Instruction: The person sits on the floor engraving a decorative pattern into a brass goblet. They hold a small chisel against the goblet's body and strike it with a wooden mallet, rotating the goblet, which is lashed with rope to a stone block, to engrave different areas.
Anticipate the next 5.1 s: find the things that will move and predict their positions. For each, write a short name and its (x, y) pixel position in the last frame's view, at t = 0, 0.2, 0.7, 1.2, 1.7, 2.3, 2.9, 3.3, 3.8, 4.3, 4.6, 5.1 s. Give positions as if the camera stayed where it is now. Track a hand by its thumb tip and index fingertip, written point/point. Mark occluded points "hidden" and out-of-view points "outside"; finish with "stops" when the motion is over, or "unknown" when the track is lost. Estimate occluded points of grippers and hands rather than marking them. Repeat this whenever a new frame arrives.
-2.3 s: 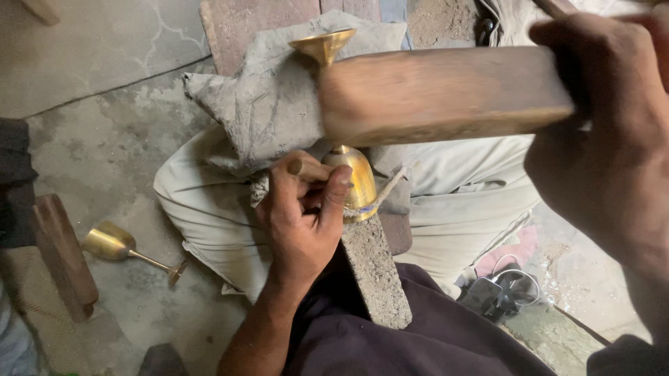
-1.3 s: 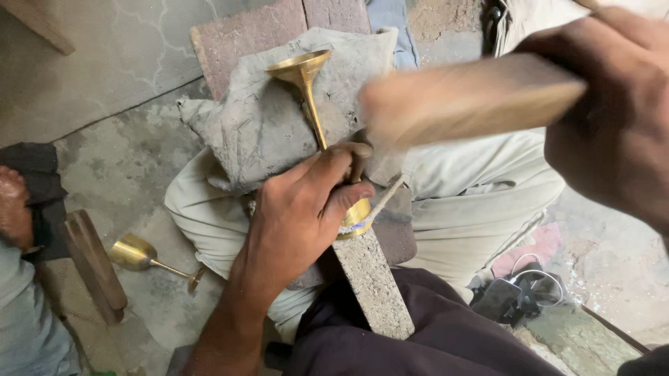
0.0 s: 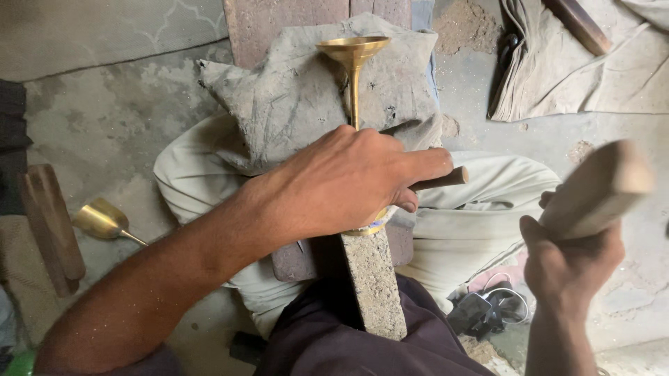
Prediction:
wooden mallet: (585, 201) (546, 196) (563, 147) (487, 70) (531, 89) (499, 202) (481, 160) (494, 179) (559, 154) (583, 167) (527, 214) (593, 237)
small metal chisel: (431, 181) (433, 188) (378, 157) (338, 162) (326, 190) hidden hidden hidden (422, 174) (427, 193) (431, 198) (354, 157)
left hand: (418, 201)/(443, 165) (418, 204)/(435, 172) (394, 182)/(382, 161) (365, 182)/(345, 163) (363, 197)/(338, 193) (355, 208)/(335, 197) (361, 205)/(348, 185) (369, 212)/(350, 190) (416, 202)/(409, 172) (405, 204)/(422, 186) (402, 204)/(426, 192) (370, 187)/(364, 145)
right hand: (530, 221)/(563, 197) (541, 196)/(570, 178) (585, 151)/(591, 138) (568, 83)/(552, 53) (604, 93)/(607, 58) (524, 153)/(507, 109) (583, 140)/(556, 88) (576, 142)/(559, 91) (571, 166)/(577, 136) (530, 205)/(551, 182) (542, 227)/(564, 210) (538, 262)/(579, 242)

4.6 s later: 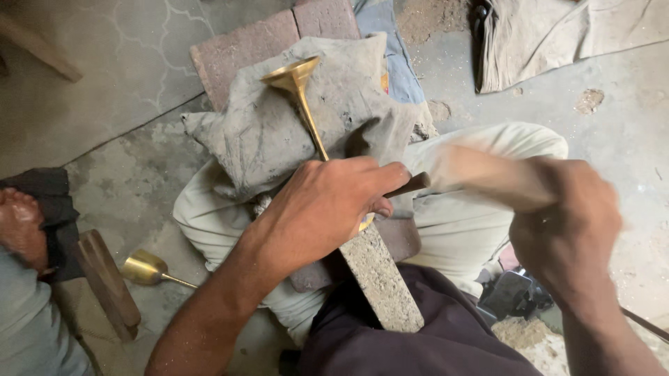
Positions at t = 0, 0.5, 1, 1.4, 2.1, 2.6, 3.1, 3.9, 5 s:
wooden mallet: (512, 181) (590, 188) (631, 105) (510, 186) (537, 318) (574, 292) (585, 242) (620, 161) (490, 189)
small metal chisel: (402, 187) (316, 166) (344, 165) (370, 190) (383, 256) (389, 212) (382, 206) (353, 196) (334, 200)
left hand: (377, 198)/(396, 182) (336, 190)/(322, 153) (357, 195)/(347, 150) (360, 203)/(376, 177) (368, 238)/(389, 245) (365, 204)/(404, 202) (363, 208)/(389, 198) (350, 217)/(359, 181) (339, 212)/(337, 187)
right hand: (530, 189)/(546, 168) (542, 225)/(578, 197) (557, 163)/(570, 139) (521, 185)/(530, 161) (493, 248)/(526, 244) (546, 259)/(581, 267) (517, 214)/(537, 199) (554, 194)/(589, 164) (536, 183)/(531, 163)

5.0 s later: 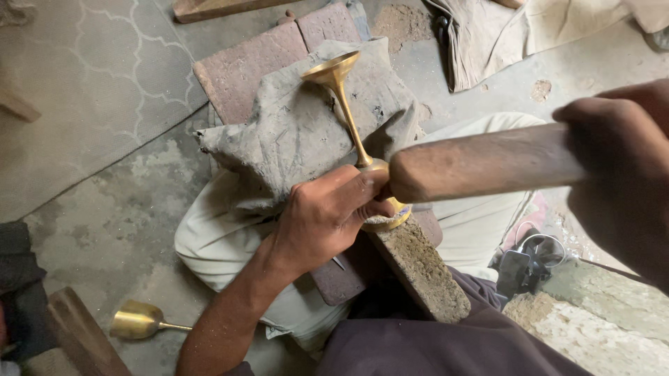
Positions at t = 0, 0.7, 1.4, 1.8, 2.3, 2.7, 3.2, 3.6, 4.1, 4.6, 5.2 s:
wooden mallet: (523, 159) (617, 137) (539, 199) (578, 127) (493, 12) (401, 14) (382, 23) (429, 50) (437, 65) (469, 78) (580, 3)
small metal chisel: (383, 191) (391, 187) (356, 184) (335, 182) (347, 170) (344, 173) (346, 178) (354, 187) (363, 189) (370, 178) (379, 165)
left hand: (385, 204)/(388, 175) (389, 202)/(399, 177) (366, 206)/(378, 199) (361, 190)/(341, 179) (372, 180)/(349, 166) (374, 183)/(349, 172) (374, 183)/(347, 167) (379, 191)/(358, 183) (388, 192)/(368, 187) (379, 190)/(366, 188) (395, 185)/(382, 152)
right hand: (566, 145)/(561, 127) (575, 164)/(593, 129) (558, 193)/(571, 173) (552, 172)/(586, 136) outside (463, 8)/outside (461, 15)/outside (457, 10)/outside (482, 12)/outside (524, 33)/(490, 25) (578, 61)/(579, 16)

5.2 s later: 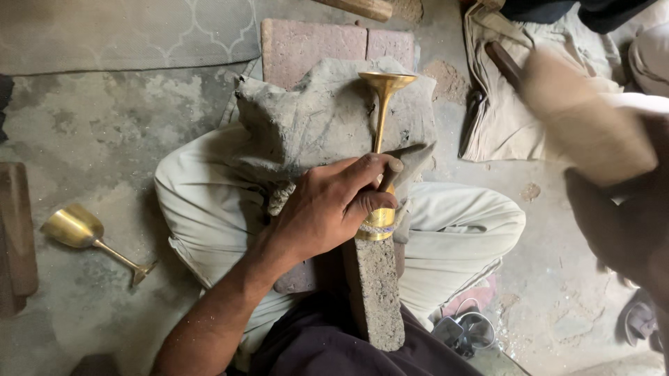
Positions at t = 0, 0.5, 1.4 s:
wooden mallet: (596, 125) (559, 165) (468, 144)
small metal chisel: (388, 178) (403, 192) (352, 199)
left hand: (392, 201)/(396, 167) (401, 216)/(413, 179) (373, 211)/(363, 189)
right hand: (577, 169)/(591, 135) (551, 187)/(556, 161) (537, 136)/(510, 111)

